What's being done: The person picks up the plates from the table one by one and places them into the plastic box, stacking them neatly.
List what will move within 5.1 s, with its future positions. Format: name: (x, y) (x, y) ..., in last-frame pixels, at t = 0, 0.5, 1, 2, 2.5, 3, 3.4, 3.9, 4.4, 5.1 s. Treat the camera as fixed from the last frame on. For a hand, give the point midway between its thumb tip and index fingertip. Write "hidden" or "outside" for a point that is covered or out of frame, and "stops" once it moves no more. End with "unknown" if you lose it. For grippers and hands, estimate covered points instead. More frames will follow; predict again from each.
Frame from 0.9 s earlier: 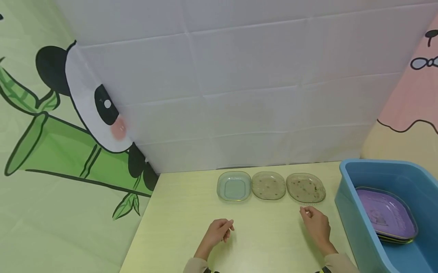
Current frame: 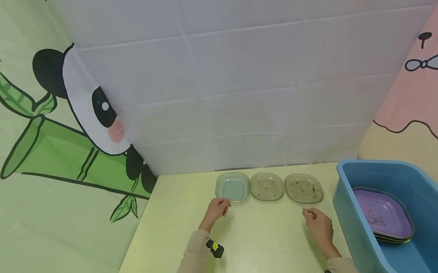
clear blue-green plate with gold rim: (233, 187) (233, 187) (232, 188) (232, 186) (238, 189) (256, 216) (265, 227) (265, 229) (265, 232) (264, 221)
left hand: (224, 202) (219, 194) (223, 201) (219, 200) (216, 203) (227, 219) (233, 226) (233, 228) (233, 228) (232, 218)
right hand: (298, 209) (297, 209) (293, 212) (296, 214) (293, 212) (282, 215) (285, 227) (283, 230) (282, 234) (282, 227)

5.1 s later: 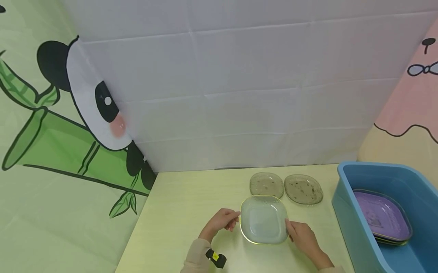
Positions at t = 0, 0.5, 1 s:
clear blue-green plate with gold rim: (264, 220) (273, 201) (279, 165)
left hand: (232, 217) (225, 221) (225, 222)
right hand: (281, 226) (290, 212) (298, 181)

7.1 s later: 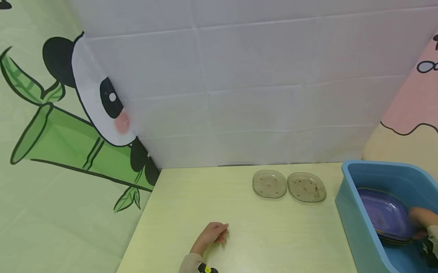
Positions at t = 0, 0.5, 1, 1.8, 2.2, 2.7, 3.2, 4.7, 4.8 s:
smoky clear plate with light specks: (270, 184) (270, 184) (270, 184) (270, 184) (270, 184) (270, 184) (270, 184) (264, 192) (263, 191)
left hand: (222, 228) (221, 228) (222, 227) (224, 226) (231, 223) (248, 213) (254, 202) (249, 203) (247, 201)

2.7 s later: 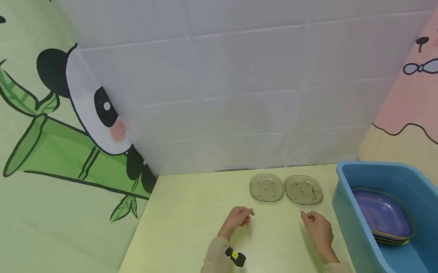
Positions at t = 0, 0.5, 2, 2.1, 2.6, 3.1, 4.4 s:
smoky clear plate with light specks: (266, 187) (266, 187) (262, 189) (260, 188) (254, 188) (256, 217) (262, 230)
left hand: (247, 211) (253, 201) (247, 203) (246, 201) (235, 202) (232, 226) (235, 235)
right hand: (297, 215) (300, 219) (300, 231) (300, 230) (299, 221) (299, 220) (280, 222)

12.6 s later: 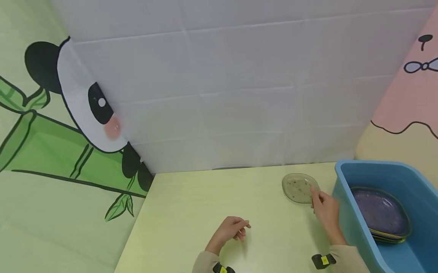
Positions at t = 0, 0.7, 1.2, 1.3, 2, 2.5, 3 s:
smoky clear plate with dark specks: (300, 188) (300, 188) (300, 188) (300, 188) (300, 188) (302, 189) (282, 183)
left hand: (243, 223) (262, 219) (284, 208) (284, 206) (285, 200) (284, 201) (264, 197)
right hand: (306, 195) (315, 218) (310, 224) (307, 225) (297, 221) (298, 216) (308, 214)

